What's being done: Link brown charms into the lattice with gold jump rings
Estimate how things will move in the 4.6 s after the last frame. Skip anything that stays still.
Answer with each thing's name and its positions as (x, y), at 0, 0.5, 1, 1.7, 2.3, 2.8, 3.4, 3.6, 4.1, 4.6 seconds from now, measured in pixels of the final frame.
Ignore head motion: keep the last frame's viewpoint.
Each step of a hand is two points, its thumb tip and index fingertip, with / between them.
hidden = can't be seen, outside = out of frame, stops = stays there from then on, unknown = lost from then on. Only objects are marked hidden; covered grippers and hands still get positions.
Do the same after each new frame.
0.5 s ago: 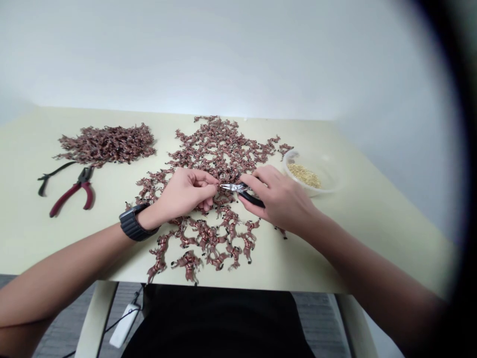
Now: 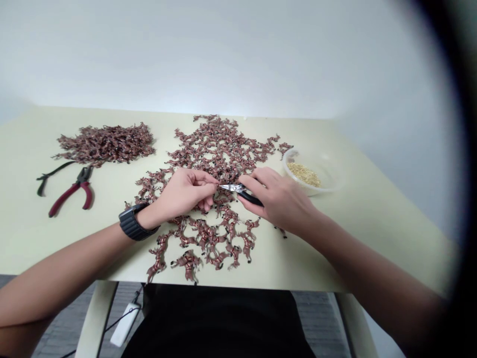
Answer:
black-handled needle-nose pliers: (243, 190) (247, 184) (246, 181) (248, 178) (248, 181) (247, 181) (240, 186) (250, 176) (249, 180) (249, 182)
small brown charm: (216, 187) (219, 178) (222, 175) (223, 175) (223, 177) stops
left hand: (220, 188)/(220, 192) (220, 176)/(228, 176) (222, 184)/(225, 168) (220, 176)/(225, 168) (218, 177)/(227, 172) (217, 176)/(223, 198) (221, 183)/(213, 196) (220, 176)/(220, 196) (218, 175)/(212, 199) (217, 175)/(211, 198)
right hand: (244, 196)/(241, 185) (246, 190)/(245, 181) (241, 187)/(242, 190) (248, 186)/(246, 173) (248, 187)/(247, 176) (248, 188)/(247, 177) (243, 183)/(237, 199) (246, 182)/(246, 178) (247, 188)/(244, 176) (247, 190)/(245, 178)

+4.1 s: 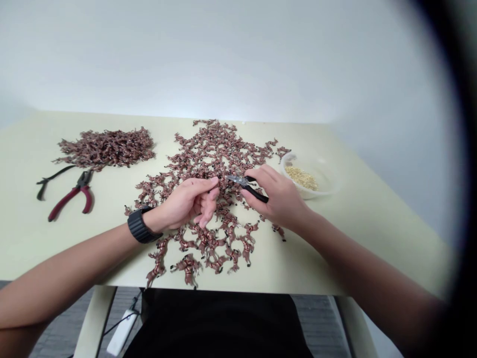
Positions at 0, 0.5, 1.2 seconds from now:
left hand: (217, 180)/(211, 202) (216, 179)/(210, 202) (223, 186)/(220, 206)
right hand: (246, 192)/(243, 180) (246, 193)/(244, 182) (238, 193)/(238, 196)

